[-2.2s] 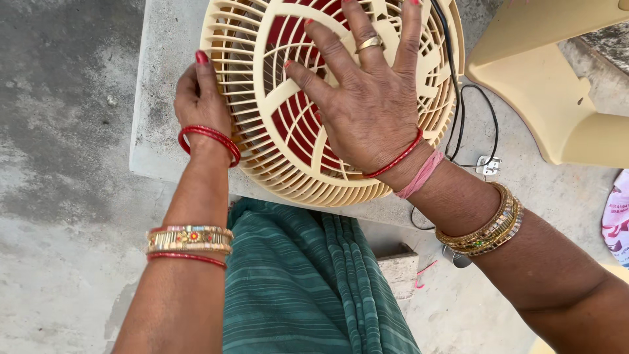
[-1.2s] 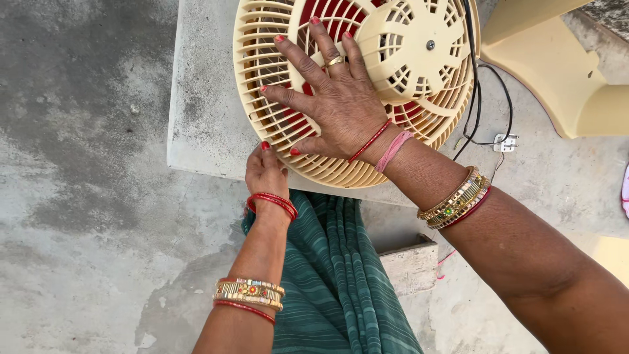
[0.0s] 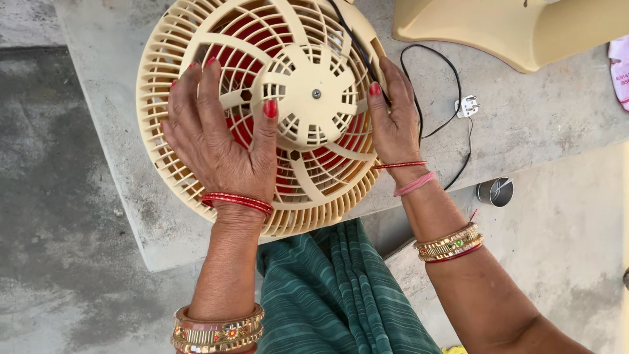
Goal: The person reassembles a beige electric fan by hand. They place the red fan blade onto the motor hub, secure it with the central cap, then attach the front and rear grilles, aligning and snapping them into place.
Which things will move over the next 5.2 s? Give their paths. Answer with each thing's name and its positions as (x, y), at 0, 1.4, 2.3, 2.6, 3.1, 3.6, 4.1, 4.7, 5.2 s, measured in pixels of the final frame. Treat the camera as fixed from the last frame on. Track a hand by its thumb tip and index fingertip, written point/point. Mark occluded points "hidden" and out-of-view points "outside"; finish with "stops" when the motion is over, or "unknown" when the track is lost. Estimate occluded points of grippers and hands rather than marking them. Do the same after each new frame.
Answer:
beige electric fan head with red blades: (267, 108) (253, 120) (258, 114) (261, 109) (247, 116) (247, 120) (261, 108) (284, 97) (280, 105)
left hand: (269, 113)/(210, 75) (377, 90)/(373, 81) (372, 110)/(357, 100) (365, 152)/(366, 128) (356, 204)/(371, 144) (359, 206)/(385, 143) (358, 202)/(390, 160) (377, 140)/(384, 81) (371, 139)/(385, 78)
right hand: (375, 85)/(386, 57) (378, 107)/(367, 105) (381, 139)/(383, 126) (383, 165)/(383, 164) (361, 190)/(350, 179) (359, 203)/(351, 186) (360, 209)/(355, 191) (396, 150)/(388, 137) (381, 185)/(368, 176)

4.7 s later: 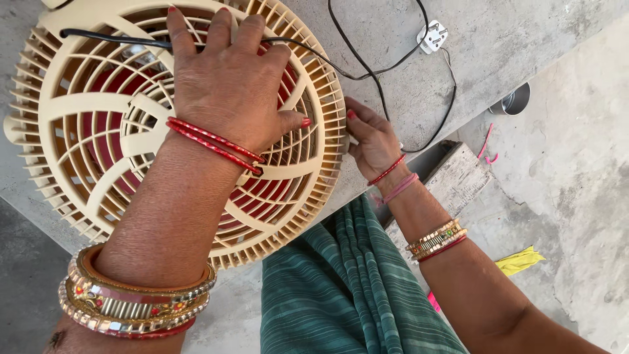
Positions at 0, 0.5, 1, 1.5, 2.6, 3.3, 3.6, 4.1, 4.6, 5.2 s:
beige electric fan head with red blades: (179, 116) (186, 124) (179, 121) (179, 121) (76, 22) stops
left hand: (302, 126)/(281, 52) (291, 129)/(274, 52) (344, 241)/(338, 225) (322, 228)/(326, 228) outside unknown
right hand: (351, 116)/(342, 101) (351, 159)/(337, 151) (340, 183)/(332, 168) (339, 181)/(331, 167) outside unknown

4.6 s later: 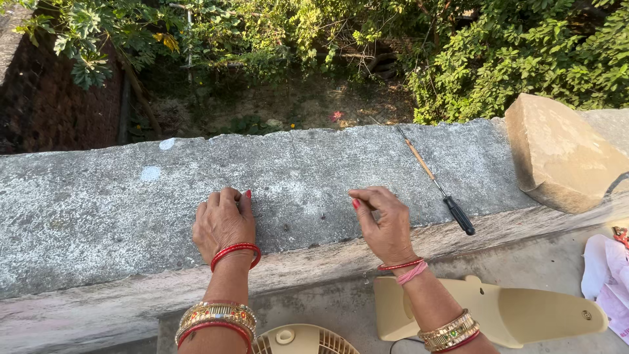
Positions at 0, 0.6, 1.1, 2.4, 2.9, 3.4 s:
small metal screw: (322, 216) (318, 212) hidden outside (439, 227) hidden
left hand: (245, 196)/(239, 203) (242, 191)/(236, 198) (243, 182)/(238, 189) outside (419, 216)/(416, 212) (407, 189)/(403, 190)
right hand: (357, 201)/(351, 190) (317, 208)/(321, 207) (357, 221)/(354, 220) outside (439, 248)/(444, 220) (457, 199)/(464, 192)

